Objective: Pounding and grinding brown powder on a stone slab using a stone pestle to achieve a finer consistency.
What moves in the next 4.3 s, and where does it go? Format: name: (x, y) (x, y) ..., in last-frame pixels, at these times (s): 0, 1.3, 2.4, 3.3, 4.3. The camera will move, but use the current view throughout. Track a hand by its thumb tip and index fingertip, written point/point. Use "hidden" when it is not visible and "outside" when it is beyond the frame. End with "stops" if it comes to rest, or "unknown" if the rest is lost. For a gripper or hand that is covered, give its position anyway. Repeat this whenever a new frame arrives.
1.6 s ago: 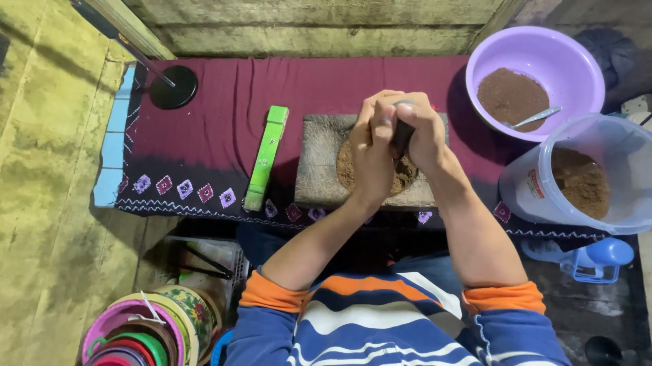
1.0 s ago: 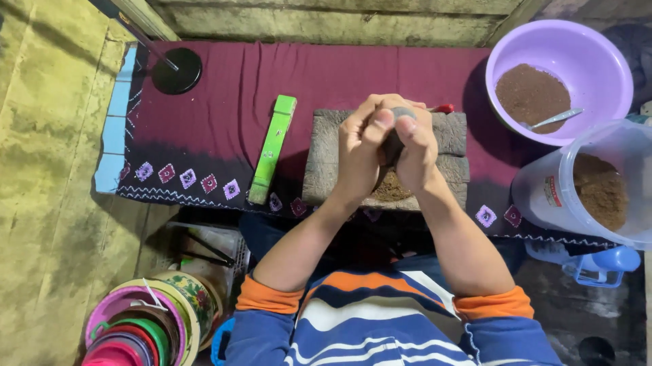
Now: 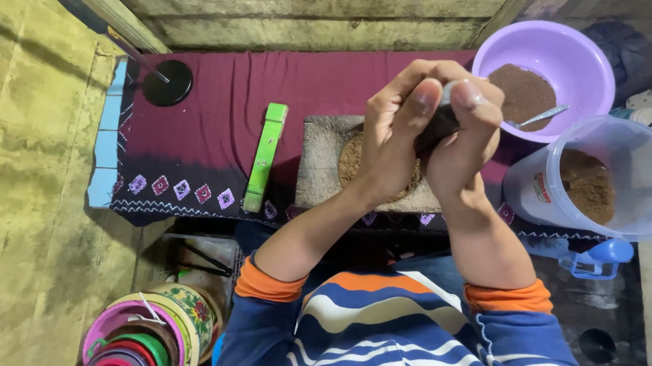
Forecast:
dark stone pestle: (438, 124) (428, 127) (453, 123) (418, 156) (396, 166)
left hand: (434, 93)/(457, 88) (441, 97)/(449, 94) (460, 82)/(474, 81) (426, 126)/(443, 129) (394, 135)/(417, 135)
right hand: (446, 100)/(408, 129) (428, 79)/(391, 108) (460, 91)/(415, 116) (419, 109)/(382, 130) (408, 124)/(369, 142)

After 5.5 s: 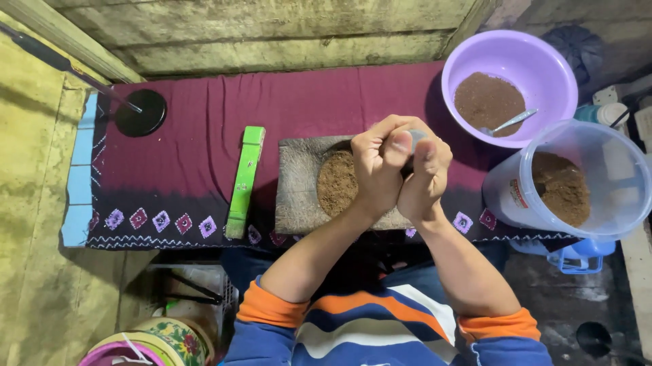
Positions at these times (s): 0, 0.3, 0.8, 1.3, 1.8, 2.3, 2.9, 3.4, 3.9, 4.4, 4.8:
dark stone pestle: (409, 163) (413, 167) (412, 169) (449, 154) (419, 142) (427, 159) (407, 169) (419, 156) (436, 147) (424, 138) (432, 145)
left hand: (412, 131)/(430, 131) (415, 132)/(436, 131) (414, 137)/(429, 134) (453, 114)/(468, 112) (423, 106)/(440, 108) (431, 124)/(447, 124) (408, 136)/(427, 138) (423, 126)/(439, 127) (437, 112)/(453, 115) (428, 104)/(441, 107) (437, 105)/(450, 105)
right hand: (420, 128)/(383, 144) (426, 133)/(388, 148) (419, 132)/(382, 147) (455, 121)/(411, 136) (432, 108)/(394, 124) (443, 121)/(399, 134) (431, 129)/(389, 141) (434, 122)/(394, 134) (451, 116)/(409, 129) (432, 108)/(395, 122) (448, 110)/(406, 123)

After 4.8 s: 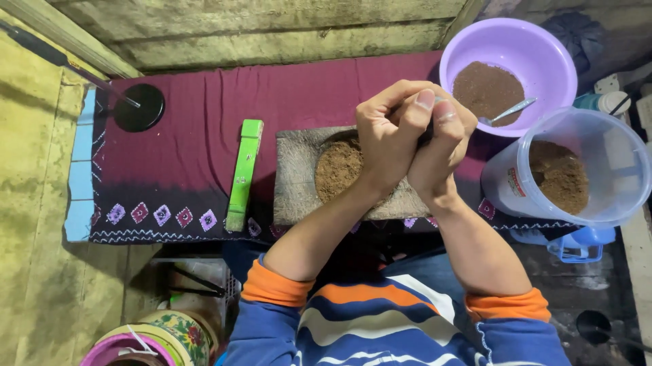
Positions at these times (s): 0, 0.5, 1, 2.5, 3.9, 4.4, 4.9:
dark stone pestle: (426, 132) (415, 131) (424, 104) (404, 101) (428, 72) (396, 95) (407, 145)
left hand: (429, 91)/(442, 91) (419, 90)/(439, 99) (426, 64)/(444, 80) (417, 51)/(421, 85) (429, 22)/(439, 56) (405, 29)/(385, 72) (410, 105)/(423, 114)
right hand: (442, 97)/(401, 111) (428, 101)/(398, 116) (436, 69)/(411, 90) (425, 53)/(400, 86) (444, 47)/(417, 79) (423, 35)/(403, 72) (417, 110)/(390, 125)

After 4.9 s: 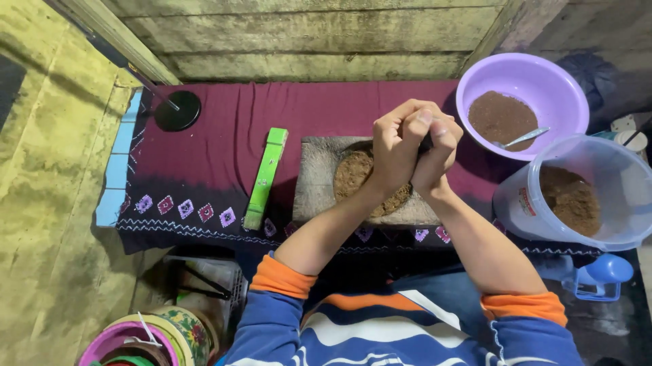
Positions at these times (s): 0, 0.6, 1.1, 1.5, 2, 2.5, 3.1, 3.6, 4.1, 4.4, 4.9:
dark stone pestle: (425, 144) (425, 82) (412, 152) (413, 101) (397, 101) (419, 110) (407, 118) (421, 109) (409, 118) (410, 128) (386, 88)
left hand: (430, 104)/(441, 115) (427, 52)/(425, 80) (422, 111)/(437, 107) (417, 62)/(428, 75) (398, 61)/(410, 70) (422, 67)/(434, 78) (415, 78)/(426, 84) (425, 66)/(438, 75) (418, 79)/(428, 85) (419, 88)/(430, 93) (390, 44)/(399, 66)
right hand: (435, 116)/(409, 130) (442, 60)/(419, 79) (426, 97)/(405, 121) (423, 76)/(399, 102) (405, 77)/(383, 102) (427, 84)/(408, 105) (421, 97)/(393, 116) (435, 85)/(405, 105) (424, 91)/(397, 114) (425, 97)/(400, 120) (404, 53)/(385, 84)

